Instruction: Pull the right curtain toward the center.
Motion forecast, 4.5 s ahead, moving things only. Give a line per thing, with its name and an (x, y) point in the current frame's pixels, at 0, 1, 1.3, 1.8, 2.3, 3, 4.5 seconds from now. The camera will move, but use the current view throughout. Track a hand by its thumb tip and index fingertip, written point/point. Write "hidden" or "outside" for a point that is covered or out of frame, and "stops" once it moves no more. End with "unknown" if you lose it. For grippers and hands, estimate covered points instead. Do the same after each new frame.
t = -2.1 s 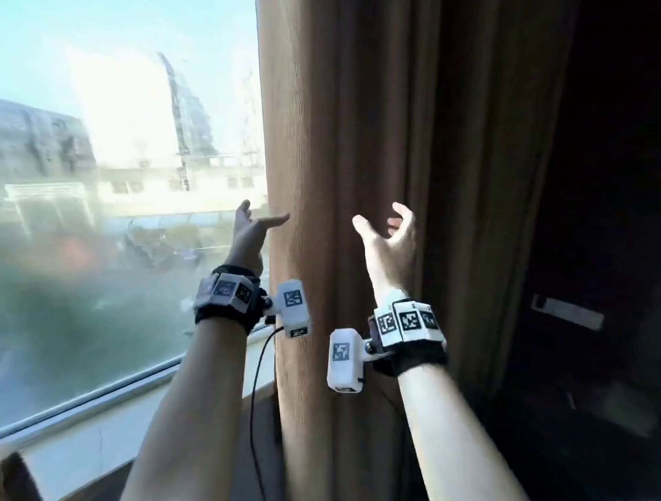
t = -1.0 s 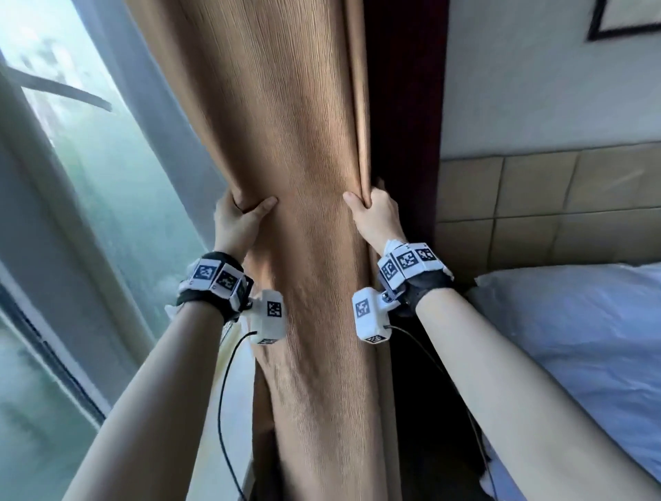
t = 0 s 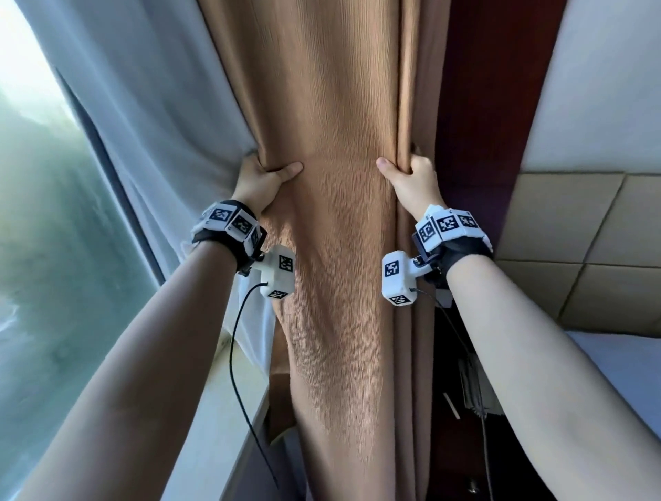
brown curtain: (339, 207) (374, 158) (376, 159) (371, 182) (354, 227) (366, 254) (440, 233)
white lining curtain: (186, 165) (250, 123) (248, 124) (234, 149) (227, 198) (221, 223) (246, 272)
left hand: (302, 162)/(285, 154) (346, 126)/(335, 123) (345, 133)/(336, 132) (339, 168)/(330, 159) (331, 217)/(301, 207) (278, 268)/(277, 235) (255, 246)/(195, 208)
right hand: (379, 159)/(381, 165) (401, 132)/(401, 138) (402, 134)/(405, 147) (404, 167)/(415, 182) (368, 203)/(368, 153) (314, 243)/(323, 195) (304, 301)/(378, 260)

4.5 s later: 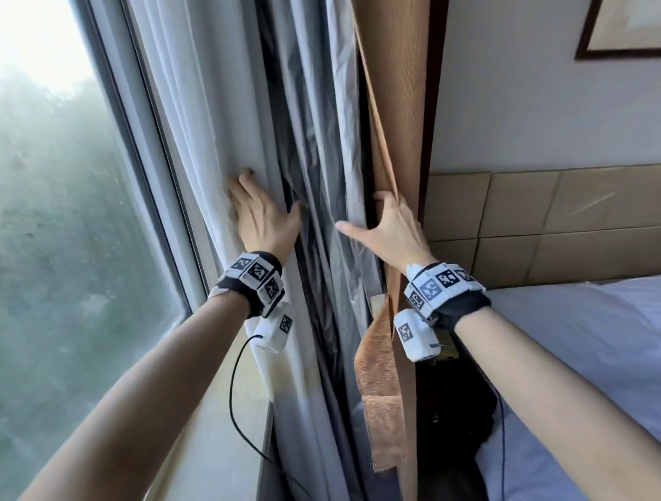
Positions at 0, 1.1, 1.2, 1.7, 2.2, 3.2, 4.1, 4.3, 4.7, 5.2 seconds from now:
brown curtain: (405, 186) (414, 165) (416, 171) (434, 171) (432, 175) (417, 329) (419, 186) stops
white lining curtain: (294, 217) (319, 200) (321, 205) (328, 212) (327, 220) (323, 235) (325, 233) (320, 226) (323, 226) (325, 240)
left hand: (299, 199)/(255, 177) (398, 228)/(402, 211) (401, 229)/(408, 213) (328, 205)/(318, 195) (339, 191)/(336, 199) (398, 225)/(379, 228) (311, 210)/(290, 194) (316, 203)/(258, 188) (325, 191)/(315, 194) (301, 206)/(294, 218)
right hand: (343, 222)/(375, 202) (406, 223)/(407, 179) (413, 214)/(408, 182) (425, 208)/(418, 203) (422, 205)/(416, 197) (396, 207)/(391, 208) (407, 220)/(415, 232) (402, 221)/(414, 232) (404, 218)/(416, 231) (405, 218)/(414, 227)

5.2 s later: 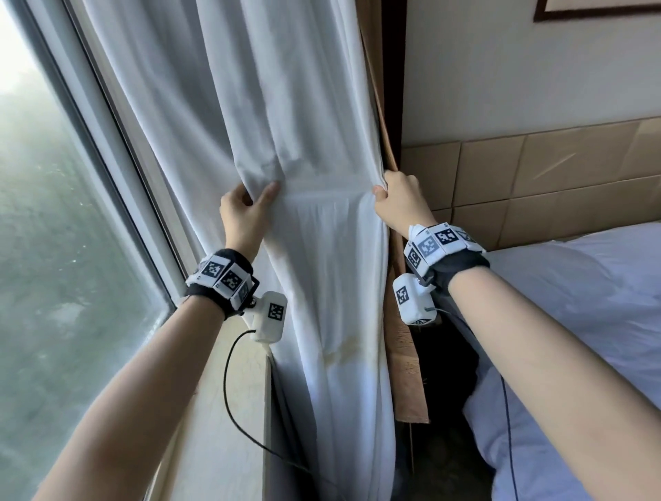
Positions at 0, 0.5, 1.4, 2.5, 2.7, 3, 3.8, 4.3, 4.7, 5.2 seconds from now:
brown curtain: (389, 155) (374, 154) (391, 157) (381, 154) (387, 152) (390, 153) (380, 149) (370, 158) (380, 160) (377, 159)
white lining curtain: (305, 217) (302, 212) (312, 223) (312, 208) (316, 212) (322, 217) (313, 207) (310, 228) stops
left hand: (277, 184)/(271, 198) (351, 198)/(356, 198) (300, 198)/(264, 185) (343, 190)/(327, 209) (359, 200)/(358, 206) (346, 229)/(371, 206) (281, 196)/(270, 196) (309, 197)/(288, 213) (345, 218)/(339, 216) (312, 207)/(322, 199)
right hand: (383, 188)/(392, 196) (368, 200)/(364, 208) (374, 188)/(382, 193) (368, 198)/(375, 200) (374, 198)/(376, 197) (356, 185)/(378, 189) (360, 189)/(373, 195) (349, 195)/(356, 193) (359, 194)/(362, 196) (348, 193)/(365, 194)

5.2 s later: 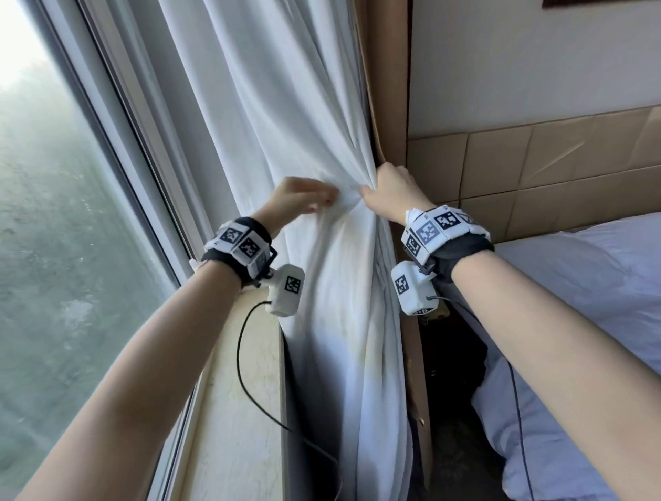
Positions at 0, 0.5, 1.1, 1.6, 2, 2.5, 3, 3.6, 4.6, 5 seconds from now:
brown curtain: (391, 150) (389, 146) (388, 153) (380, 161) (384, 159) (402, 146) (416, 145) (405, 147) (396, 152) (392, 151)
white lining curtain: (325, 217) (326, 214) (316, 217) (315, 223) (317, 226) (319, 203) (337, 199) (328, 211) (323, 208) (322, 207)
left hand: (326, 199)/(336, 191) (299, 183)/(279, 190) (250, 198)/(251, 206) (333, 199)/(327, 197) (317, 212)/(341, 194) (287, 210)/(272, 207) (316, 195)/(312, 206) (280, 209)/(268, 227) (294, 226)/(293, 237) (276, 196)/(274, 211)
right hand: (362, 184)/(378, 185) (355, 189)/(366, 189) (367, 185)/(374, 188) (344, 191)/(351, 190) (347, 200)/(354, 200) (384, 195)/(387, 196) (399, 192)/(402, 197) (389, 190)/(395, 190) (375, 199)/(380, 197) (374, 200)/(378, 199)

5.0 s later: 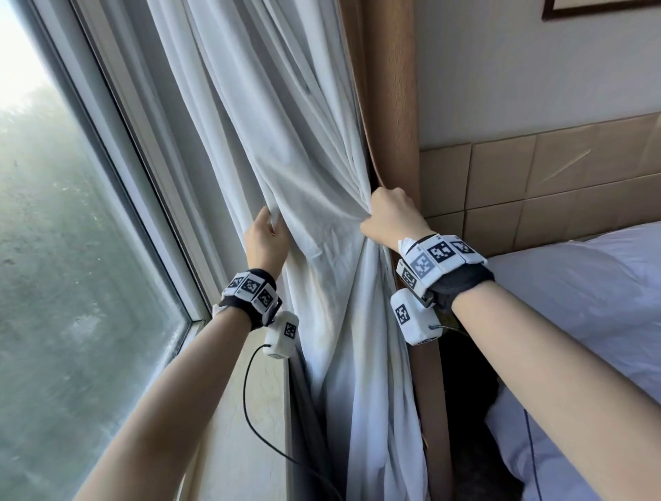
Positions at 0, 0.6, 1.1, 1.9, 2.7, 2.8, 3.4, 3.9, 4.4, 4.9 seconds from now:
brown curtain: (396, 170) (394, 175) (392, 178) (383, 172) (385, 176) (384, 180) (383, 175) (383, 180) (388, 181) (390, 178)
white lining curtain: (325, 227) (316, 233) (314, 234) (316, 225) (312, 231) (308, 233) (320, 225) (308, 231) (315, 227) (315, 225)
left hand: (278, 216)/(277, 231) (255, 226)/(259, 235) (357, 213)/(348, 230) (291, 225)/(275, 219) (267, 231)/(262, 247) (265, 231)/(261, 243) (301, 204)/(294, 220) (267, 219)/(266, 241) (359, 200)/(352, 226) (248, 220)/(214, 231)
right hand: (378, 220)/(382, 219) (372, 219)/(376, 218) (356, 214)/(361, 218) (361, 224)/(369, 228) (366, 221)/(372, 225) (363, 221)/(369, 225) (360, 224)/(366, 230) (361, 222)/(364, 224) (339, 221)/(342, 221) (360, 219)/(365, 220)

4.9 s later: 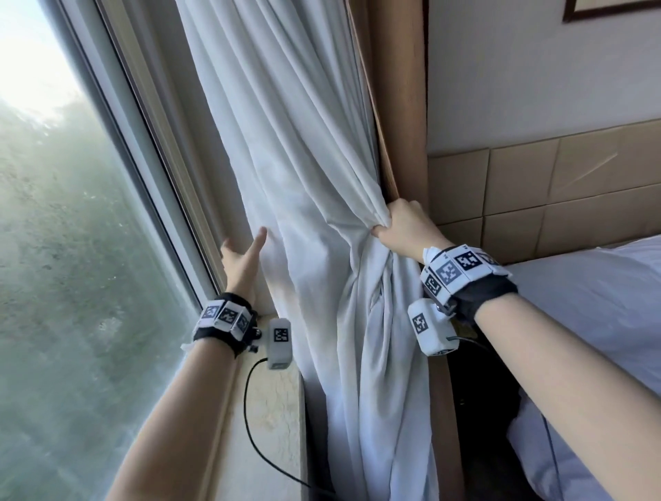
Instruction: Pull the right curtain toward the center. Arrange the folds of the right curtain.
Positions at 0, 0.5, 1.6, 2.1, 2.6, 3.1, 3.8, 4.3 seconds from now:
brown curtain: (406, 186) (396, 191) (403, 193) (392, 190) (391, 200) (393, 201) (406, 204) (406, 216)
left hand: (266, 228)/(233, 238) (332, 245)/(323, 252) (373, 262)/(381, 252) (297, 231)/(302, 241) (364, 209)/(340, 211) (354, 218)/(336, 213) (310, 250)/(339, 213) (327, 248)/(327, 222)
right hand: (376, 227)/(380, 228) (364, 228)/(370, 225) (365, 228)/(375, 230) (350, 230)/(365, 232) (360, 233)/(358, 243) (357, 248)/(356, 247) (405, 249)/(383, 206) (394, 267)/(386, 207)

